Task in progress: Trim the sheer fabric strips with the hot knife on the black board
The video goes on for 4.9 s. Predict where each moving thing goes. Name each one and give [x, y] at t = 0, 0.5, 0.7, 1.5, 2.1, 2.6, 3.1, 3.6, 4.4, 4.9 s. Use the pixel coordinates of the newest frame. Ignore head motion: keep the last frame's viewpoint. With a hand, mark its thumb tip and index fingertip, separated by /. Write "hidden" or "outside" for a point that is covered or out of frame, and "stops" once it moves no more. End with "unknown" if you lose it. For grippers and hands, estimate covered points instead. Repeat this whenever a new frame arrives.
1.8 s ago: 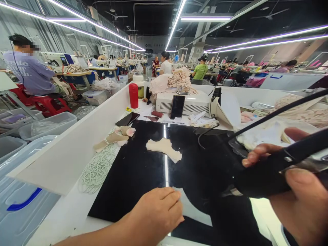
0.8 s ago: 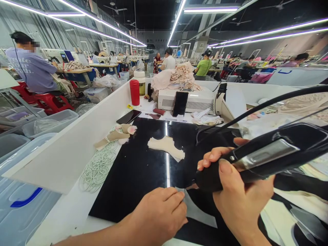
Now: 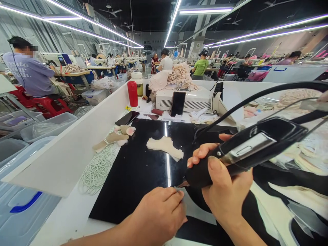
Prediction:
black hot knife: [246, 152] [272, 154] [306, 176] outside outside [260, 182] [236, 174] [233, 176] [233, 181] [228, 179]
sheer curved fabric piece: [191, 206] [191, 207] [189, 205] [190, 205] [192, 205] [174, 198] [171, 206] [172, 210] [171, 212] [169, 214]
left hand: [190, 215]/[183, 205] [188, 216]/[184, 207] [187, 214]/[185, 208] [181, 213]/[183, 206] [185, 214]/[186, 207] [157, 191]/[161, 184] [158, 209]/[159, 206] [163, 211]/[161, 211] [156, 221]/[162, 215] [158, 224]/[162, 217]
right hand: [205, 152]/[220, 139] [222, 153]/[239, 139] [249, 169]/[263, 153] [278, 186]/[295, 169] [289, 194]/[307, 175] [213, 177]/[227, 157] [195, 175]/[211, 157] [191, 177]/[207, 158] [193, 186]/[208, 165] [188, 182]/[202, 164]

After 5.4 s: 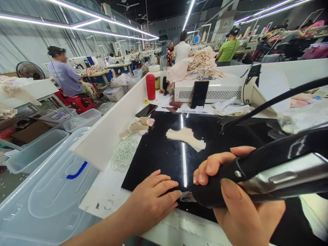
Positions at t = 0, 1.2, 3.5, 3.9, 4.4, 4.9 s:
black hot knife: [266, 174] [305, 148] hidden [324, 150] [318, 155] [325, 165]
sheer curved fabric piece: [187, 196] [207, 194] [198, 183] [200, 188] stops
left hand: [177, 201]/[181, 195] [195, 210]/[210, 181] [178, 165]/[182, 169] [208, 204]/[206, 177] [212, 220]/[208, 181] [209, 219]/[208, 180]
right hand: [217, 170]/[233, 154] [242, 148]/[264, 137] unknown

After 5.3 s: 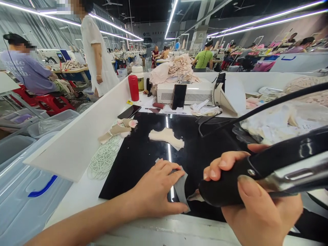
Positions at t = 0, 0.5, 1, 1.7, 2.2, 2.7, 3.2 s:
black hot knife: [272, 171] [273, 176] [283, 158] [272, 163] [273, 157] [270, 168] [264, 178]
sheer curved fabric piece: [180, 187] [181, 186] [186, 183] stops
left hand: [188, 214]/[187, 176] [186, 210]/[185, 174] [178, 189]/[182, 191] [181, 200]/[187, 190] [176, 201]/[185, 193] [177, 206]/[187, 193] [178, 210]/[188, 193]
right hand: [235, 168]/[249, 150] [232, 171]/[249, 154] [244, 151]/[280, 139] [229, 162]/[250, 146] [228, 155]/[252, 143] [224, 163]/[244, 148] [221, 174]/[237, 157]

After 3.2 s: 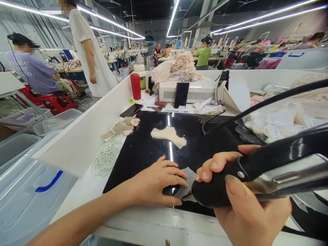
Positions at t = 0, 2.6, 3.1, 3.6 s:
sheer curved fabric piece: [187, 181] hidden hidden [175, 163]
left hand: [180, 207]/[190, 190] [188, 183]/[184, 181] unknown

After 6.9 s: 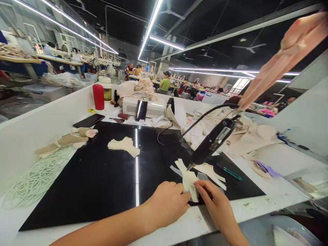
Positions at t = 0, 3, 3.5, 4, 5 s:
sheer curved fabric piece: hidden [133, 192] [134, 186] [135, 181] [139, 180]
left hand: [189, 205]/[186, 201] [135, 179]/[135, 180] [132, 176]/[130, 176] [131, 171]/[131, 171] [131, 178]/[135, 181]

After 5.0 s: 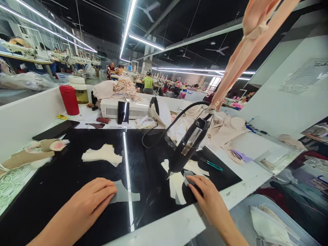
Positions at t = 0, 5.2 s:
sheer curved fabric piece: [189, 179] [108, 199]
left hand: [111, 194]/[117, 195] [112, 195]/[110, 196]

